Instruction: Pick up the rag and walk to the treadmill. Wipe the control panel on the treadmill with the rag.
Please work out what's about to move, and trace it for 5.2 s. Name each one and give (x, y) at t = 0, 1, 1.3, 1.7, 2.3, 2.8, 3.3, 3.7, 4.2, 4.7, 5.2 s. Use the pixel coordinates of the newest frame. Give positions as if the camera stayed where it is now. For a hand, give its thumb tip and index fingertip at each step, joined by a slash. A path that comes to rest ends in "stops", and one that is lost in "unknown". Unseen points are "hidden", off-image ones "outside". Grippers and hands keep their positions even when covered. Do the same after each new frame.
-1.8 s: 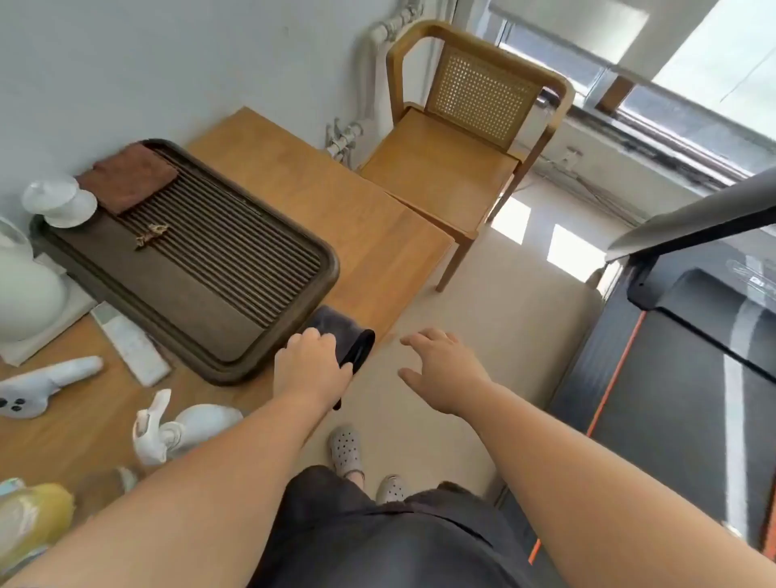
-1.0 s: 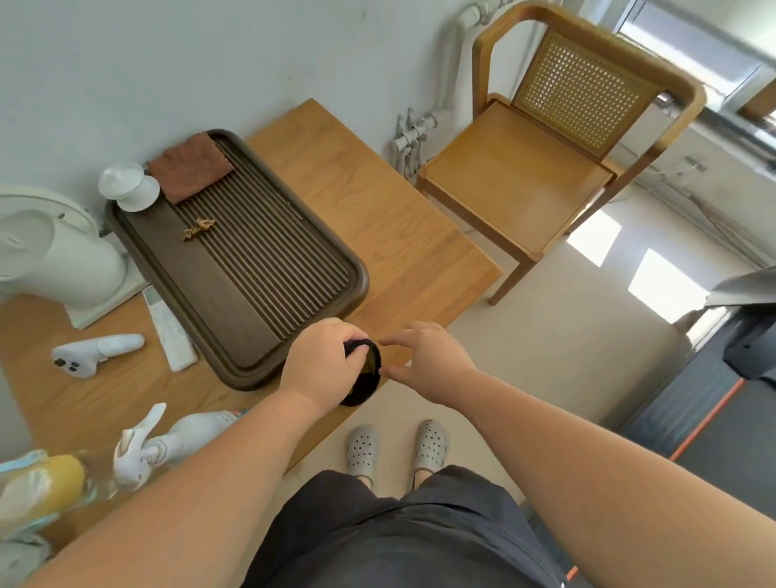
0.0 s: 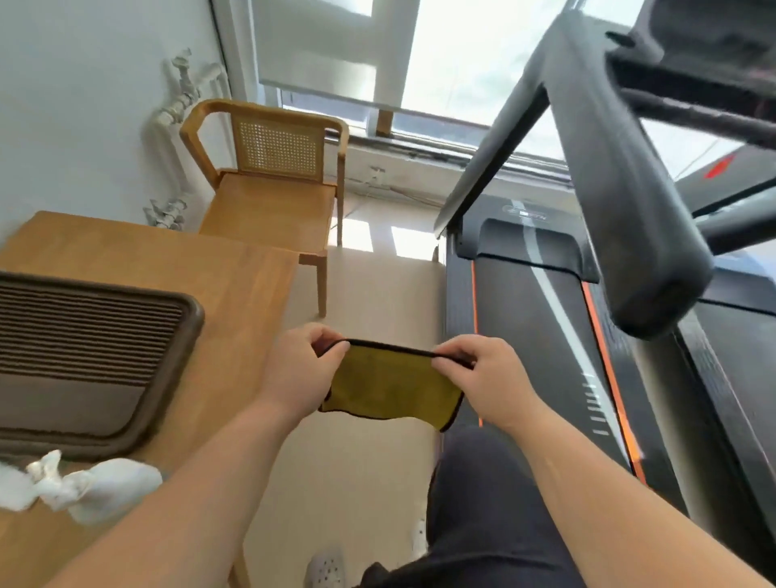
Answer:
yellow and grey rag: (390, 383) outside outside outside outside (711, 56) (718, 59) (717, 53) (729, 54) (725, 62) (688, 55)
left hand: (346, 336)/(351, 343) (745, 353)/(752, 359) outside (756, 118)/(764, 119) outside (665, 33)/(663, 36) (683, 34)/(661, 43) (675, 36)/(653, 47) (641, 55)/(606, 46) (640, 57)/(604, 41) (638, 51)/(591, 32)
right hand: (432, 359)/(427, 356) outside outside outside outside (713, 49)/(697, 46) (715, 72)/(691, 72) (689, 34)/(675, 37) (705, 43)/(697, 40) (701, 64)/(675, 64) (654, 44)/(641, 32)

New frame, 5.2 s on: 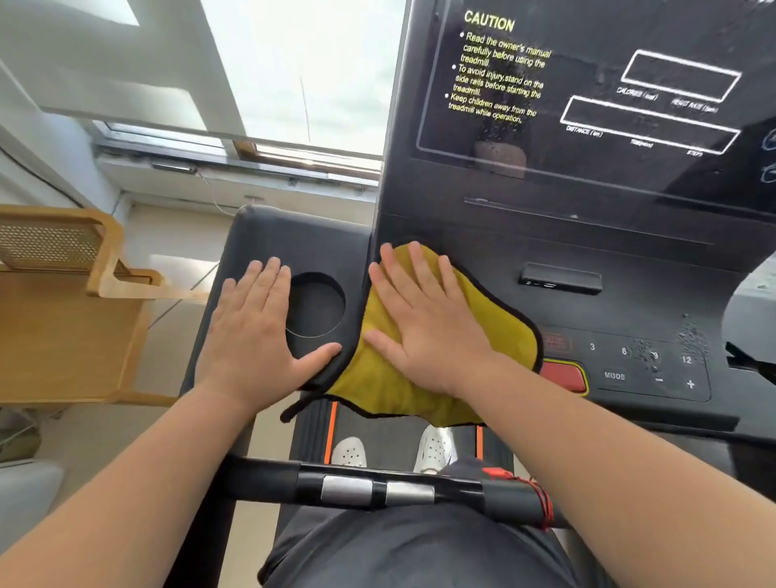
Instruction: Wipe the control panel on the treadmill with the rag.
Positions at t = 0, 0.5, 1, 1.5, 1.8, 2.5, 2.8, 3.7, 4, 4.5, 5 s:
yellow and grey rag: (434, 342) (479, 348) (460, 350) (442, 353) (455, 327) (459, 320) (428, 357) (491, 356) (410, 359) (460, 359) (497, 383)
left hand: (334, 344)/(281, 270) (316, 327)/(280, 272) (289, 312)/(276, 276) (286, 314)/(276, 276) (288, 314)/(278, 276) (290, 314)/(277, 276) (289, 314)/(276, 275) (289, 313)/(276, 275) (290, 314)/(277, 276) (291, 314)/(278, 275) (394, 313)/(378, 277)
right hand: (366, 328)/(374, 266) (420, 325)/(447, 263) (402, 395)/(376, 330) (377, 396)/(357, 327) (393, 322)/(373, 259) (390, 318)/(382, 253) (362, 394)/(357, 325) (438, 332)/(466, 274) (341, 359)/(355, 291) (399, 337)/(440, 275) (459, 378)/(489, 320)

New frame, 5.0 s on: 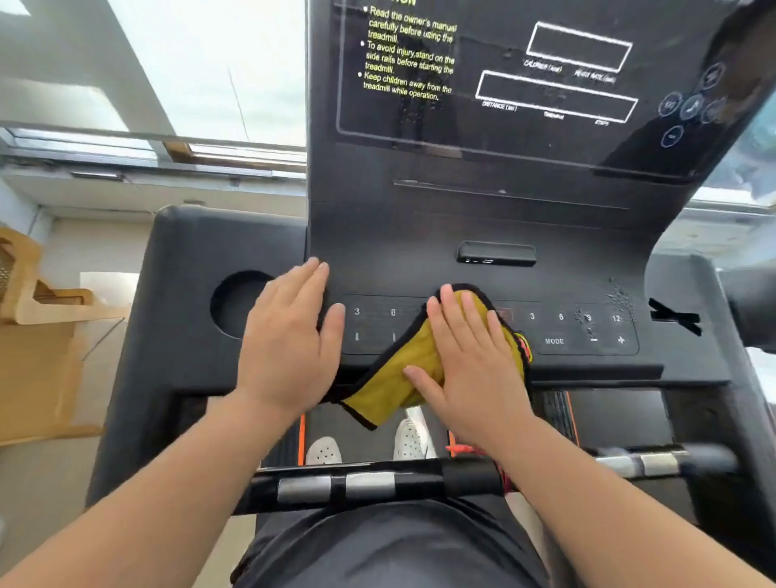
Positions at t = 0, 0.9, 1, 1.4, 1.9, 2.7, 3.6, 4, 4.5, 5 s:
yellow and grey rag: (446, 361) (532, 357) (553, 361) (617, 341) (629, 358) (636, 332) (576, 325) (629, 332) (632, 342) (615, 343)
left hand: (334, 303)/(316, 269) (396, 322)/(366, 279) (437, 325)/(408, 278) (485, 315)/(449, 266) (482, 317)/(443, 270) (480, 317)/(440, 276) stops
right hand: (409, 362)/(434, 302) (507, 357)/(516, 301) (539, 356)/(551, 304) (581, 298)/(619, 258) (596, 364)/(596, 307) (592, 311)/(609, 256) (531, 315)/(544, 245) (588, 314)/(593, 253) (599, 331)/(590, 273) (597, 354)/(583, 295)

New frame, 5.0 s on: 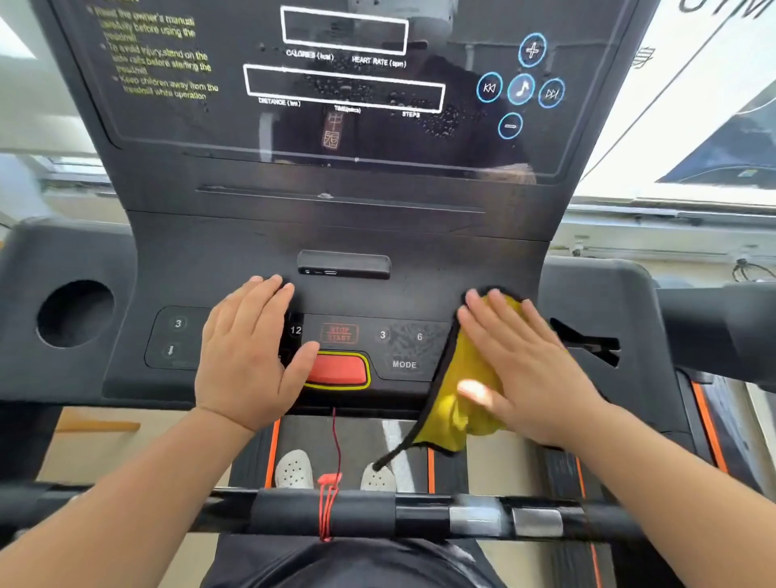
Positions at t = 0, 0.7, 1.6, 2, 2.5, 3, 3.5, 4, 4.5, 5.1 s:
yellow and grey rag: (485, 370) (501, 352) (445, 381) (473, 345) (455, 352) (501, 338) (482, 352) (469, 353) (437, 321) (421, 302)
left hand: (306, 334)/(281, 289) (307, 334)/(282, 290) (393, 377)/(372, 353) (401, 272)/(398, 270) (371, 401)/(363, 379) (265, 332)/(241, 305) (263, 335)/(241, 303) (259, 333)/(239, 301) (259, 334)/(240, 302) (134, 323)/(138, 297)
right hand: (457, 381)/(459, 312) (447, 311)/(495, 247) (455, 344)/(458, 313) (536, 260)/(530, 258) (461, 424)/(476, 392) (445, 343)/(488, 282) (424, 380)/(457, 306) (416, 378)/(423, 318) (367, 340)/(398, 267) (340, 308)/(420, 250)

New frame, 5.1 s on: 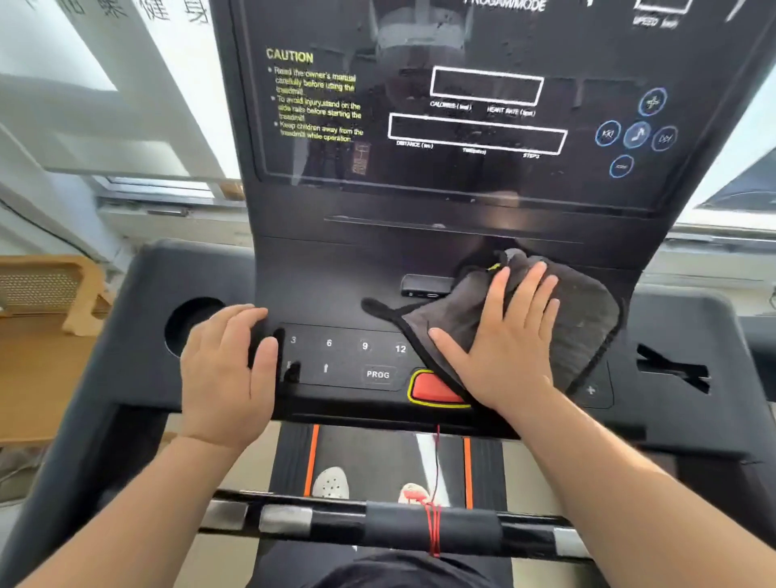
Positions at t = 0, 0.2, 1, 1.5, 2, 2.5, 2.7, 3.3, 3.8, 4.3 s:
yellow and grey rag: (515, 325) (495, 326) (394, 356) (440, 370) (405, 372) (546, 378) (514, 394) (522, 397) (494, 321) (335, 348)
left hand: (265, 338)/(258, 314) (241, 343)/(242, 322) (201, 348)/(216, 319) (247, 362)/(243, 322) (336, 379)/(318, 329) (389, 369)/(365, 328) (391, 369)/(365, 327) (385, 368)/(362, 327) (276, 339)/(262, 308) (213, 338)/(217, 314)
right hand: (437, 328)/(510, 275) (416, 320)/(491, 273) (329, 356)/(390, 308) (391, 382)/(435, 327) (357, 398)/(369, 339) (486, 394)/(506, 339) (469, 438)/(466, 373) (476, 444)/(469, 377) (413, 320)/(470, 278) (281, 411)/(268, 353)

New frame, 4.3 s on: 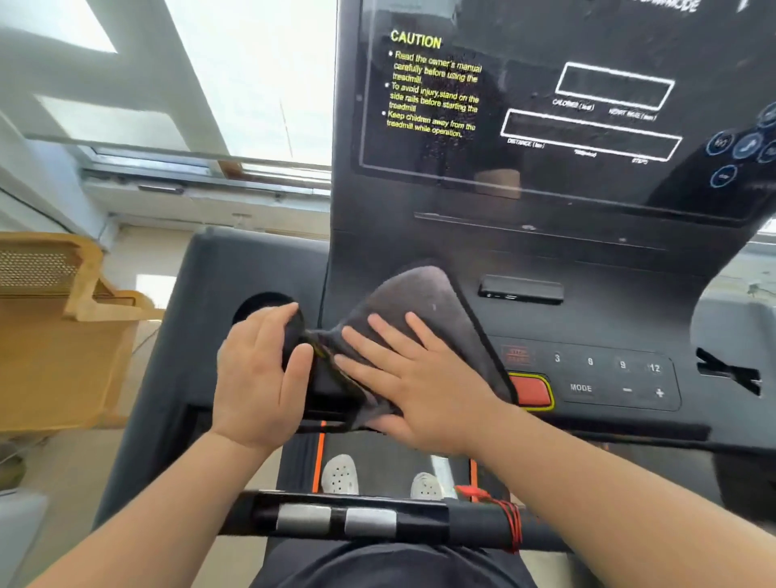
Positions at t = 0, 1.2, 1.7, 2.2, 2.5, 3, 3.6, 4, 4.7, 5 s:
yellow and grey rag: (415, 349) (389, 347) (376, 281) (454, 242) (528, 188) (464, 165) (539, 45) (488, 179) (499, 61) (481, 120)
left hand: (301, 339)/(291, 311) (253, 312)/(237, 292) (251, 296)/(240, 276) (328, 195)/(316, 167) (343, 156)/(331, 120) (333, 149)/(329, 119) (339, 145)/(334, 110) (327, 146)/(329, 111) (317, 122)/(344, 98) (316, 116)/(342, 99)
right hand: (364, 413)/(344, 352) (339, 395)/(327, 328) (322, 310)/(316, 239) (418, 261)/(431, 181) (462, 191)/(531, 110) (424, 187)/(405, 112) (449, 64)/outside (421, 202)/(432, 125) (422, 118)/outside (427, 172)/(407, 72)

